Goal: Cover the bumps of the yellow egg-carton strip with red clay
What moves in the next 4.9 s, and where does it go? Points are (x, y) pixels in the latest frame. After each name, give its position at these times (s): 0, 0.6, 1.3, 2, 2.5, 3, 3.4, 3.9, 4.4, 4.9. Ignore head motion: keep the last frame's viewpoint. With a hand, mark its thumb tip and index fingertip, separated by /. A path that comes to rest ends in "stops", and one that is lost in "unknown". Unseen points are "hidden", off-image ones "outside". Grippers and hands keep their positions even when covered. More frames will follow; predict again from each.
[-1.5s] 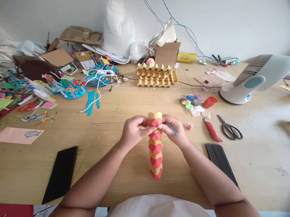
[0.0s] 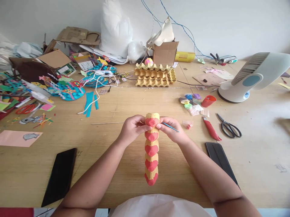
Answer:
left hand: (154, 127)/(148, 126) (158, 128)/(150, 126) (154, 129)/(152, 125) (155, 129)/(154, 124) (155, 126)/(154, 125) (152, 126)/(156, 124) (150, 122)/(154, 124) (150, 122)/(151, 127) (148, 118)/(151, 125) (146, 116)/(152, 125)
right hand: (156, 125)/(156, 128) (153, 128)/(154, 129) (158, 124)/(161, 127) (162, 118)/(160, 124) (161, 118)/(159, 123) (162, 118)/(159, 124) (161, 121)/(159, 126) stops

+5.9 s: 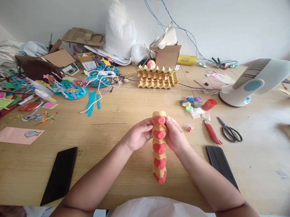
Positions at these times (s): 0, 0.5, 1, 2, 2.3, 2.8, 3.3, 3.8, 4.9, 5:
yellow egg-carton strip with red clay: (159, 147) (159, 147) (154, 148) (153, 153) stops
thin blue sculpting tool: (177, 127) (175, 129) (179, 122) (171, 121) (173, 123) (175, 119) (174, 126) (172, 120) (170, 123) (169, 122)
left hand: (154, 125)/(160, 120) (156, 125)/(157, 122) (151, 122)/(153, 118) stops
right hand: (166, 116)/(163, 122) (165, 117)/(160, 122) (167, 118)/(170, 118) (161, 120)/(164, 122) (162, 120)/(166, 124) (169, 118)/(169, 119) (162, 125)/(165, 126) (163, 120)/(165, 122) (161, 121)/(162, 123) (161, 121)/(162, 123)

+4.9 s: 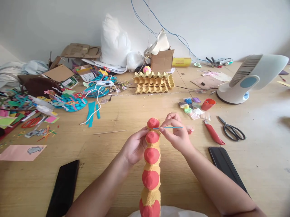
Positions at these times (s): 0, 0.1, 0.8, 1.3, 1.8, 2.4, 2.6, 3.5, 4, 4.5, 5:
thin blue sculpting tool: (168, 128) (167, 127) (171, 126) (167, 127) (168, 127) (168, 135) (167, 134) stops
left hand: (151, 130)/(151, 124) (151, 130)/(151, 124) (152, 130)/(152, 124) (152, 130)/(153, 125) (150, 129)/(150, 125) (154, 135)/(154, 130) stops
right hand: (159, 127)/(160, 129) (158, 127)/(160, 128) (163, 124)/(165, 127) (159, 127)/(161, 130) (160, 126)/(163, 128) (163, 133)/(164, 136) (162, 133)/(163, 136) (161, 133)/(162, 135) (161, 133)/(164, 135) stops

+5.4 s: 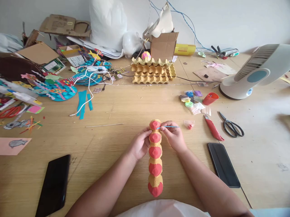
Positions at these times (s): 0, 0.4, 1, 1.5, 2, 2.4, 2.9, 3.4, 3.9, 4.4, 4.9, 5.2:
thin blue sculpting tool: (169, 127) (167, 128) (165, 130) (168, 128) (179, 126) (168, 131) (170, 132) (170, 131) (172, 134) (172, 134) (177, 125) (177, 125)
right hand: (161, 127)/(162, 128) (160, 128)/(161, 129) (158, 129)/(159, 130) (163, 128)/(164, 129) (172, 121)/(168, 121) (159, 131)/(159, 129) (160, 130)/(161, 131) (160, 131)/(160, 130) (157, 132)/(160, 132) (156, 131)/(161, 132) (171, 120)/(173, 122) (169, 124)/(172, 127)

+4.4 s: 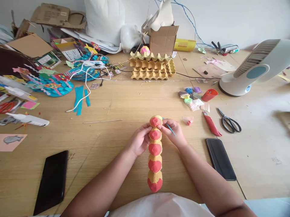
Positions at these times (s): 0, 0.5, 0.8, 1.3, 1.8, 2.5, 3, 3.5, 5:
thin blue sculpting tool: (171, 129) (176, 120) (176, 121) (170, 123) (170, 123) (170, 123) (168, 123) (169, 123) (169, 126)
right hand: (155, 127)/(160, 128) (170, 116)/(172, 117) (169, 119)/(171, 122) (161, 124)/(163, 125) (162, 123)/(163, 125) (161, 124)/(162, 125) (162, 123)/(162, 125) (161, 123)/(162, 125) (159, 126)/(160, 127)

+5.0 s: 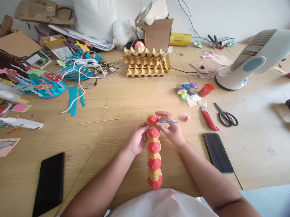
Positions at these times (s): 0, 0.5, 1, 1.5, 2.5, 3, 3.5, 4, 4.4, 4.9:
thin blue sculpting tool: (166, 122) (166, 124) (168, 123) (168, 122) (167, 124) (167, 121) (169, 120) (168, 120) (171, 116) (165, 125)
right hand: (155, 123)/(157, 124) (155, 124)/(156, 125) (156, 123)/(156, 125) (158, 123)/(159, 125) (156, 123)/(156, 125) (159, 122)/(160, 124) (159, 122)/(159, 123) (159, 121)/(160, 123) (167, 114)/(164, 117) (157, 122)/(155, 122)

